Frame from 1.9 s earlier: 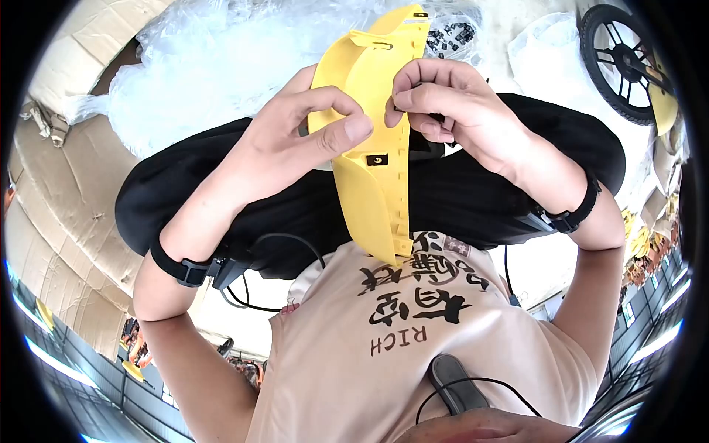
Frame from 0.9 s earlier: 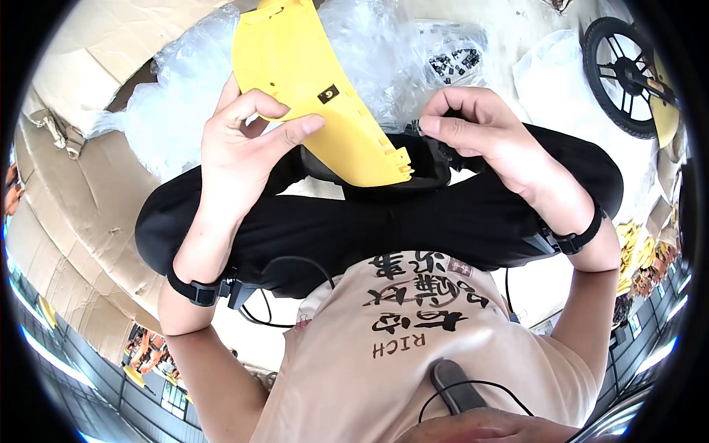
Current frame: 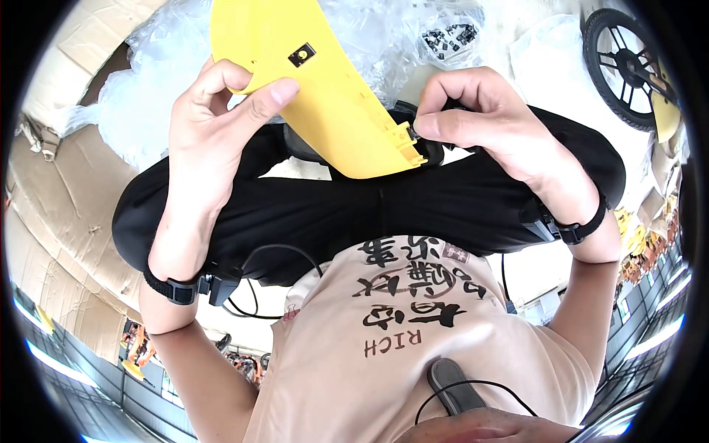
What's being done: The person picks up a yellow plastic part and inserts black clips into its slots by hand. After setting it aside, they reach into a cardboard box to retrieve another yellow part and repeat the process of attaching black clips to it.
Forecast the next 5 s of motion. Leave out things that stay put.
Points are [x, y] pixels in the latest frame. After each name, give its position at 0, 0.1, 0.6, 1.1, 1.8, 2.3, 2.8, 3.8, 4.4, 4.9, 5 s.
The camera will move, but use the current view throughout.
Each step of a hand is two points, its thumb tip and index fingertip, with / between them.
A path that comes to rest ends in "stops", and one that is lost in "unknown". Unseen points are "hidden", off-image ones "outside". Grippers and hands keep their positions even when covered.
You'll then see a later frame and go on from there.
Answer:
yellow plastic fairing: [301, 72] [303, 73] [311, 75] [300, 75] [211, 217] hidden [98, 218] hidden hidden hidden hidden
black metal clip: [412, 133] [409, 137] [391, 141] [399, 152] [380, 291] hidden hidden hidden hidden hidden hidden
handful of black clips: [454, 107] [453, 110] [442, 122] [454, 128] hidden hidden hidden hidden hidden hidden hidden
left hand: [291, 91]/[266, 100] [293, 85]/[272, 93] [306, 84]/[283, 84] [294, 85]/[270, 86] [224, 260]/[202, 260] unknown
right hand: [425, 125]/[421, 131] [423, 128]/[419, 134] [399, 143]/[405, 146] [410, 141]/[413, 147] outside outside outside [504, 40]/[466, 26] outside outside outside

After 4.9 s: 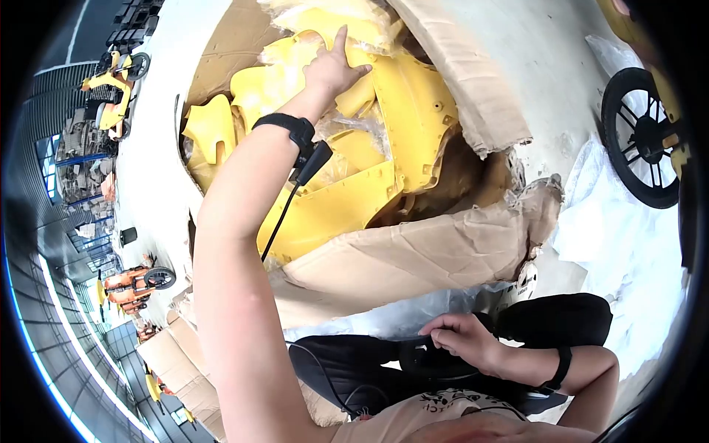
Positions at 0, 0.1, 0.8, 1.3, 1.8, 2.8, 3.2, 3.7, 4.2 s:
yellow plastic fairing: [352, 83] [352, 83] [356, 91] [238, 117] [193, 388] [396, 418] [384, 395] [388, 384] [392, 381]
left hand: [369, 66]/[342, 37] [380, 80]/[358, 51] [364, 84]/[347, 71] [219, 52]/[217, 66] [192, 426]/[185, 410] [339, 422]/[348, 395] [355, 393]/[374, 365] [382, 399]/[359, 353] [385, 401]/[363, 353]
right hand: [435, 332]/[425, 335] [437, 330]/[427, 333] [434, 326]/[426, 329] [438, 345]/[430, 343] [443, 379]/[426, 372] [419, 390]/[419, 391] [430, 373]/[425, 363] [432, 391]/[418, 377] [440, 382]/[425, 364]

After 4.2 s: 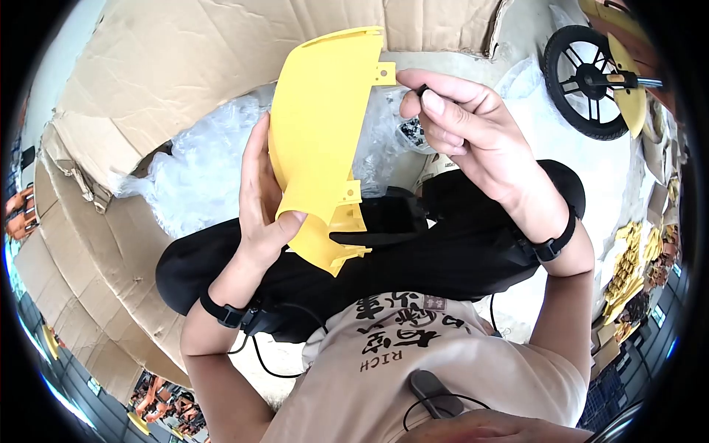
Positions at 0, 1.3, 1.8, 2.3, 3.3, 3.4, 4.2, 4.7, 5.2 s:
yellow plastic fairing: [321, 150] [341, 155] [333, 156] [316, 160] [328, 151] [328, 151] [335, 159] [318, 150] [334, 167]
black metal clip: [422, 92] [419, 94] [399, 85] [355, 49] [390, 65] [390, 64] [400, 74] [382, 65] [393, 70]
black metal clip: hidden hidden hidden hidden [377, 168] [377, 169] [376, 182] [371, 162] [370, 181]
handful of black clips: hidden hidden [426, 115] [433, 136] hidden hidden hidden [412, 178] hidden
left hand: [306, 202]/[268, 111] [310, 214]/[306, 126] [310, 201]/[294, 118] [297, 185]/[276, 114] [318, 191]/[285, 120] [317, 192]/[285, 121] [313, 197]/[303, 126] [306, 187]/[291, 118] [316, 197]/[299, 121]
right hand: [437, 96]/[400, 72] [435, 94]/[415, 100] [434, 89]/[394, 82] [425, 94]/[394, 113] [387, 153]/[386, 170] [387, 153]/[389, 172] [385, 175]/[384, 192] [388, 151]/[378, 168] [385, 175]/[371, 199]

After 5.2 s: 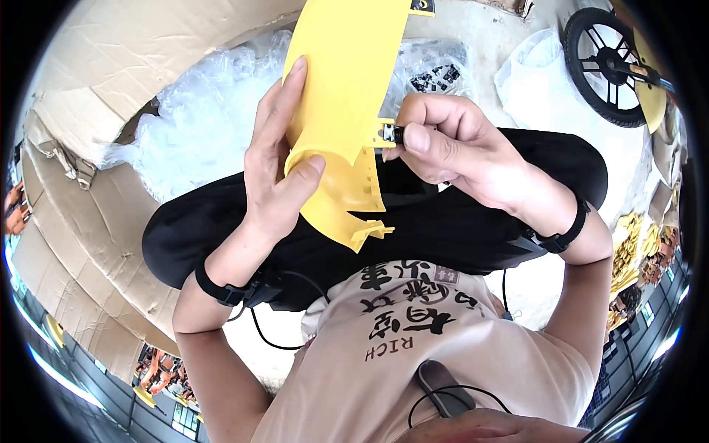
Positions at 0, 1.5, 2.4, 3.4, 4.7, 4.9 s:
yellow plastic fairing: [343, 116] [366, 153] [326, 141] [335, 164] [336, 172] [334, 175]
black metal clip: [422, 6] [454, 45] hidden [352, 41] [349, 58] [345, 60]
black metal clip: [392, 134] [385, 155] [336, 79] [336, 81] [334, 89] [332, 90]
black metal clip: hidden hidden [397, 115] [372, 164] [357, 185] [353, 187]
handful of black clips: hidden [437, 147] [415, 142] hidden [407, 169] [403, 170]
left hand: [319, 153]/[299, 61] [328, 174]/[343, 86] [292, 128]/[291, 69] [297, 123]/[321, 109] [300, 124]/[329, 126] [302, 127]/[330, 126]
right hand: [413, 127]/[391, 157] [400, 156]/[379, 143] [414, 96]/[364, 95] [385, 163]/[363, 156] [367, 185]/[363, 181] [363, 186]/[362, 184]

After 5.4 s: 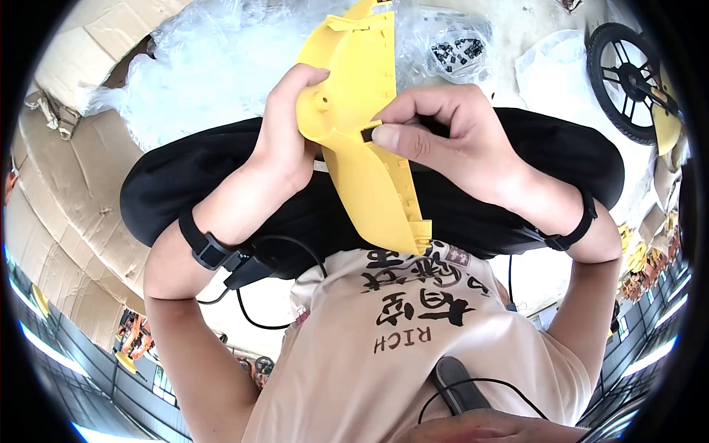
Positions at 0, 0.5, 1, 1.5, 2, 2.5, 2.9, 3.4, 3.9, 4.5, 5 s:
yellow plastic fairing: [357, 124] [356, 115] [352, 103] [335, 84] [312, 67] [312, 70] [310, 72] [305, 73] [305, 74] [328, 62] [113, 161]
black metal clip: [361, 29] [338, 7] outside outside hidden hidden hidden hidden hidden hidden hidden
black metal clip: [370, 133] [362, 105] [349, 85] [324, 62] [296, 43] [298, 44] [305, 53] [303, 56] [294, 54] [330, 46] [56, 251]
black metal clip: hidden hidden [433, 73] [433, 90] [428, 92] [428, 98] [417, 108] [393, 126] [400, 124] [436, 113] [37, 259]
handful of black clips: [434, 125] [463, 104] [466, 95] [468, 85] [478, 86] [477, 89] [472, 98] [450, 111] hidden hidden hidden
left hand: [320, 60]/[353, 71] [306, 47]/[342, 53] [291, 36]/[325, 41] [262, 29]/[296, 28] [236, 30]/[261, 20] [236, 30]/[263, 20] [237, 30]/[256, 21] [236, 32]/[252, 21] [237, 33]/[255, 21] [227, 54]/[270, 33] [65, 283]/[69, 222]
right hand: [388, 130]/[377, 127] [457, 55]/[405, 47] [450, 73]/[405, 50] [448, 93]/[415, 80] [446, 94]/[426, 81] [443, 93]/[425, 82] [432, 107]/[424, 98] [403, 124]/[403, 112] [419, 105]/[398, 107] [441, 81]/[416, 86] outside

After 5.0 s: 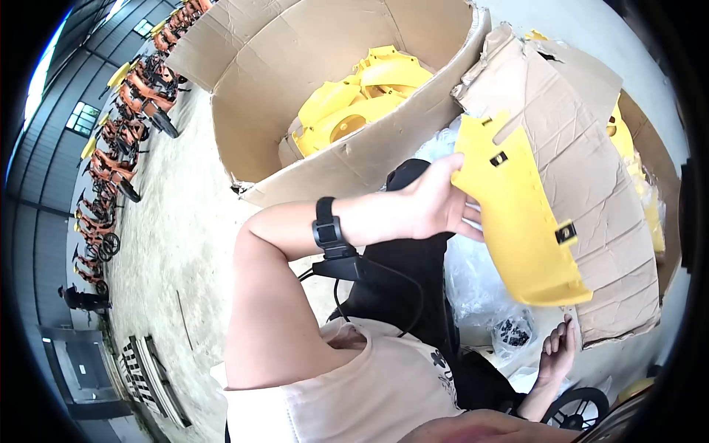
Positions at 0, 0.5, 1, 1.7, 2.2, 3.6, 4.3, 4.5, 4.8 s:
yellow plastic fairing: [515, 210] [317, 45] [296, 114] hidden hidden hidden hidden hidden hidden
yellow plastic fairing: hidden hidden hidden hidden hidden [632, 185] [656, 205] [648, 199] [647, 191]
left hand: [477, 150]/[503, 174] [283, 62]/[299, 60] [267, 67]/[275, 73] [657, 198]/[653, 194] [653, 239]/[654, 231] [624, 224]/[625, 224] [675, 184]/[679, 189] unknown
right hand: [574, 320]/[568, 313] [569, 321]/[565, 314] [563, 324]/[563, 314] [546, 324]/[546, 314] [551, 317]/[551, 306] [566, 322]/[568, 312] [568, 323]/[571, 313] [569, 322]/[572, 311] [560, 328]/[562, 317]

